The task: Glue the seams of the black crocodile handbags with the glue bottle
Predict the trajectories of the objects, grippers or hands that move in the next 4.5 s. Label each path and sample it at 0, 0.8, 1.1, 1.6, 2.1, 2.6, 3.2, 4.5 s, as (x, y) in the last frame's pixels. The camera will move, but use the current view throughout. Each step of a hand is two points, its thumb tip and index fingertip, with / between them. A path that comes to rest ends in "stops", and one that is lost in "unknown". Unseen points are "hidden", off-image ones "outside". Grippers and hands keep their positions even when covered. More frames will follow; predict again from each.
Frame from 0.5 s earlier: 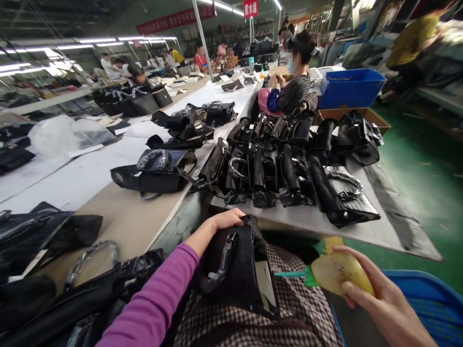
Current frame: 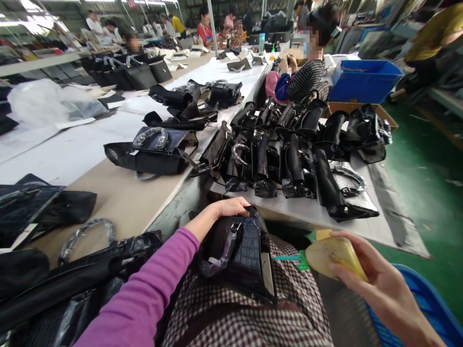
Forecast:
yellow glue bottle with green nozzle: (331, 258) (331, 260) (327, 256) (326, 264) (329, 264) (332, 285) (326, 259) (348, 274)
black crocodile handbag: (237, 254) (237, 254) (237, 254) (238, 253) (239, 253) (238, 253) (239, 253) (242, 228)
right hand: (332, 262)/(334, 237) (329, 265)/(329, 238) (327, 259)/(328, 237) (325, 267)/(324, 242) (328, 271)/(327, 245) (334, 287)/(327, 261) (327, 264)/(329, 241) (350, 274)/(349, 256)

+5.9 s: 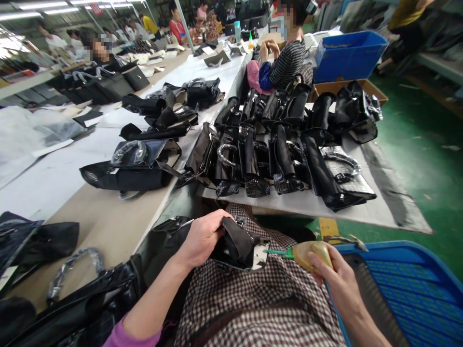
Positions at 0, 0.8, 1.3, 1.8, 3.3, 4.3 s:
yellow glue bottle with green nozzle: (311, 255) (315, 256) (315, 261) (311, 252) (315, 274) (317, 286)
black crocodile handbag: (226, 244) (227, 256) (228, 262) (228, 262) (229, 268) (231, 268)
left hand: (226, 228)/(236, 231) (224, 242)/(233, 245) (224, 250)/(232, 253) (225, 250)/(233, 254) (227, 259)/(234, 264) (229, 257)/(237, 261)
right hand: (311, 253)/(313, 247) (315, 256)/(321, 245) (315, 260)/(319, 248) (311, 252)/(316, 241) (314, 270)/(317, 261) (317, 284)/(320, 271)

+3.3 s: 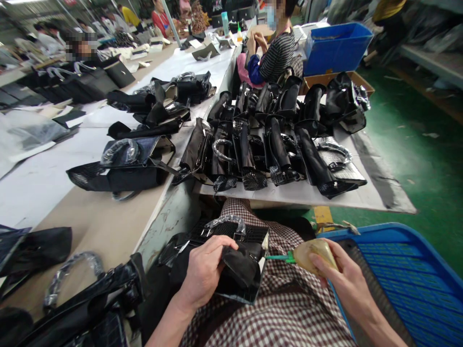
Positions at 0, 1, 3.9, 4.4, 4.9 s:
yellow glue bottle with green nozzle: (313, 257) (316, 268) (335, 236) (321, 212) (301, 210)
black crocodile handbag: (231, 258) (233, 259) (236, 262) (240, 253) (251, 257)
right hand: (312, 253)/(314, 245) (315, 266)/(317, 255) (358, 232)/(310, 221) (339, 202)/(302, 220) (322, 202)/(297, 204)

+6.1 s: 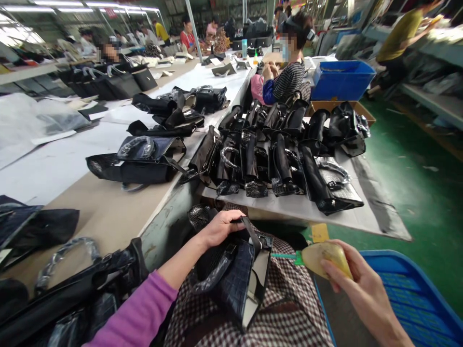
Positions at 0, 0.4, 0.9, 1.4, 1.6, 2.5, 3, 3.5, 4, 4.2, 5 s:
yellow glue bottle with green nozzle: (323, 260) (319, 264) (318, 290) (323, 304) (327, 295) (327, 308) (341, 295) (338, 268) (302, 235) (299, 232) (306, 232)
black crocodile handbag: (233, 272) (234, 269) (233, 268) (235, 263) (236, 263) (236, 263) (236, 260) (211, 231) (213, 230) (212, 231) (213, 236)
left hand: (250, 225)/(250, 228) (250, 226)/(249, 229) (251, 223)/(248, 225) (250, 220)/(249, 223) (251, 220)/(249, 223) (253, 220)/(252, 223) (248, 214)/(247, 217) (227, 238)/(241, 238) (228, 236)/(235, 233) (228, 237)/(237, 235) (227, 242)/(234, 242)
right hand: (324, 261)/(328, 245) (320, 263)/(322, 247) (318, 287)/(317, 267) (323, 297)/(320, 278) (327, 292)/(327, 274) (328, 300)/(327, 280) (343, 290)/(336, 275) (338, 266)/(341, 258) (302, 238)/(306, 223) (298, 236)/(304, 222) (307, 233)/(312, 226)

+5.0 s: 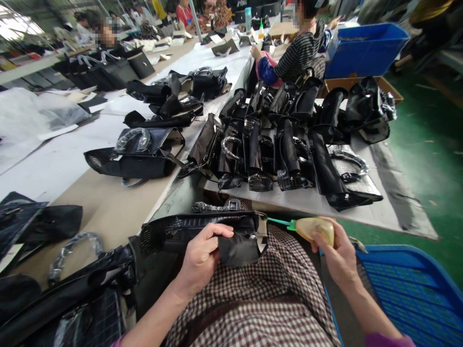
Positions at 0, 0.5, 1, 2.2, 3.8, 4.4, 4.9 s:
yellow glue bottle with green nozzle: (314, 230) (308, 241) (312, 250) (313, 265) (306, 231) (308, 240) (382, 283)
black crocodile handbag: (211, 236) (212, 243) (219, 245) (221, 246) (210, 227) (209, 226) (214, 221)
left hand: (226, 243)/(234, 243) (224, 252)/(233, 253) (222, 258)/(232, 259) (222, 261)/(234, 262) (232, 228)/(237, 229) (231, 227)/(235, 227) (232, 229)/(227, 231)
right hand: (315, 231)/(320, 223) (308, 243)/(313, 230) (311, 248)/(311, 241) (312, 262)/(314, 253) (307, 233)/(315, 220) (309, 240)/(310, 229) (401, 290)/(357, 261)

